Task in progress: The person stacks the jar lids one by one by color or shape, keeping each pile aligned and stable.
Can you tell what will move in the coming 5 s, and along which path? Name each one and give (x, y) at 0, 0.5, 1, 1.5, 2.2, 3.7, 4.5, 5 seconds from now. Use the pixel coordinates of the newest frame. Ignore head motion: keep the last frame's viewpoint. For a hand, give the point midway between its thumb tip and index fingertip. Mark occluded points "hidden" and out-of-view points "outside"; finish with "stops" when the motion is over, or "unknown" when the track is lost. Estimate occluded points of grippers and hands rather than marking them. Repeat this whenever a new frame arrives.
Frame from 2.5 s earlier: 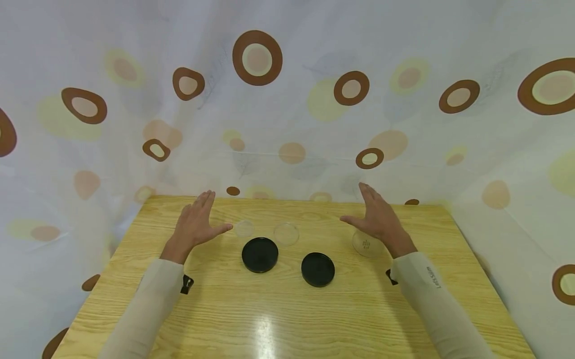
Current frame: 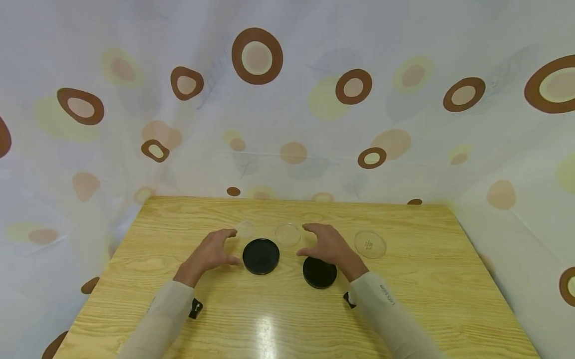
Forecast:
larger black jar lid: (261, 256) (261, 256) (261, 256) (261, 256) (261, 257) (266, 267) (271, 278) (272, 279)
left hand: (248, 244) (252, 247) (254, 250) (256, 252) (258, 257) (264, 266) (269, 277) (270, 279)
right hand: (306, 237) (298, 242) (291, 249) (284, 254) (282, 258) (285, 261) (290, 272) (290, 274)

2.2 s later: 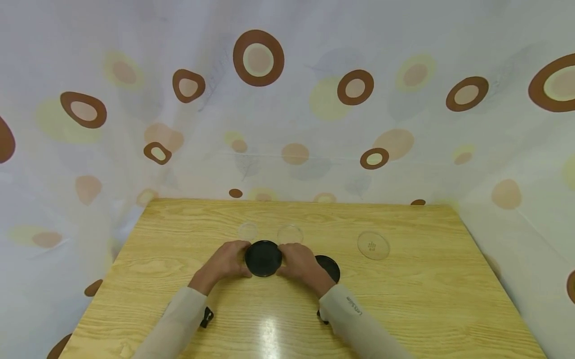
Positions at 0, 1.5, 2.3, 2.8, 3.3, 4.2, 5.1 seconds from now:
larger black jar lid: (263, 258) (269, 269) (274, 280) (274, 281) stops
left hand: (261, 259) (267, 268) (271, 279) (273, 281) (272, 281) (286, 269) (307, 268)
right hand: (284, 259) (287, 263) (292, 274) (293, 276) (295, 277) (313, 265) (331, 265)

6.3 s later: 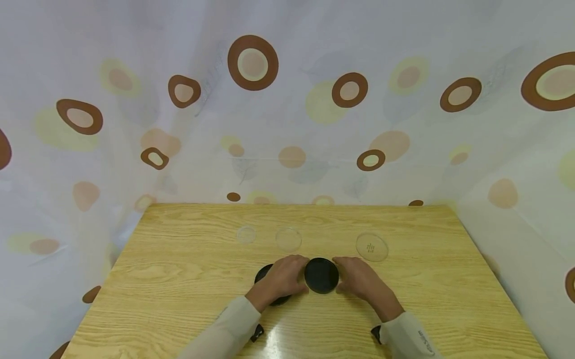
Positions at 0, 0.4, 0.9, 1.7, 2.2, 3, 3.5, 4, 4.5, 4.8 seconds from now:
smaller black jar lid: (322, 275) (321, 275) (321, 274) (311, 270) (299, 271) (284, 273) (275, 275) (271, 279) stops
left hand: (315, 271) (316, 272) (316, 271) (308, 267) (297, 266) (282, 268) (274, 273) (269, 277) stops
right hand: (339, 274) (336, 277) (334, 277) (328, 269) (318, 268) (302, 270) (295, 272) (290, 279) stops

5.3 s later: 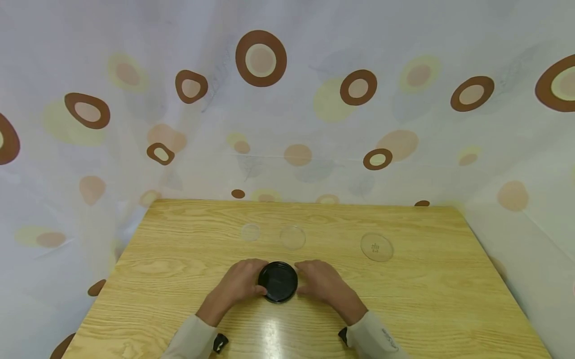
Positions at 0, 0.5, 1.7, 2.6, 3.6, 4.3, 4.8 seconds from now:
left hand: (276, 274) (286, 271) (314, 260) (335, 258) (353, 248) (356, 242) (365, 243)
right hand: (303, 276) (320, 275) (351, 268) (372, 261) (388, 254) (394, 249) (394, 249)

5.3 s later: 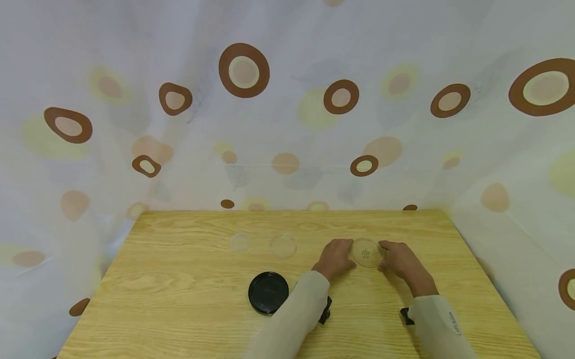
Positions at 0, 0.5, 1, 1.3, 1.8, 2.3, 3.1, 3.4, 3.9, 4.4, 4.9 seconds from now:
large clear lid with star mark: (366, 253) (366, 254) (366, 255) (364, 254) (361, 254) (355, 255) (339, 261) (334, 264) (329, 270) (324, 278) (320, 285)
left hand: (359, 255) (361, 253) (359, 252) (359, 249) (357, 249) (349, 250) (334, 256) (330, 259) (324, 266) (320, 272) (316, 278)
right hand: (382, 253) (380, 254) (379, 254) (378, 253) (376, 253) (370, 255) (356, 260) (351, 262) (346, 268) (341, 276) (337, 281)

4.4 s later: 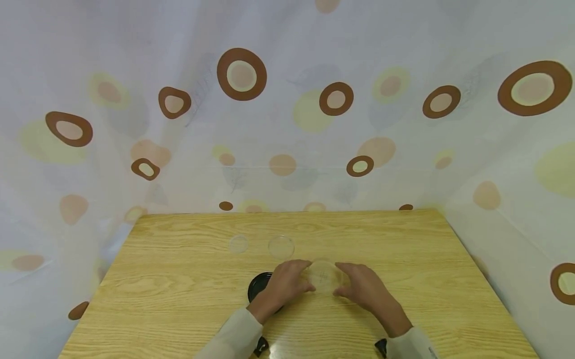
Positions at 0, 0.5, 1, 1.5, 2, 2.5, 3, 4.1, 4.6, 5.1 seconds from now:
large clear lid with star mark: (323, 276) (319, 283) (317, 288) (315, 291) stops
left hand: (319, 271) (315, 277) (312, 284) (311, 289) (310, 290) (305, 279) (297, 269) (284, 253) (280, 247) (279, 247)
right hand: (340, 275) (335, 280) (332, 286) (331, 291) (330, 292) (332, 280) (325, 266) (311, 251) (305, 246) (299, 245)

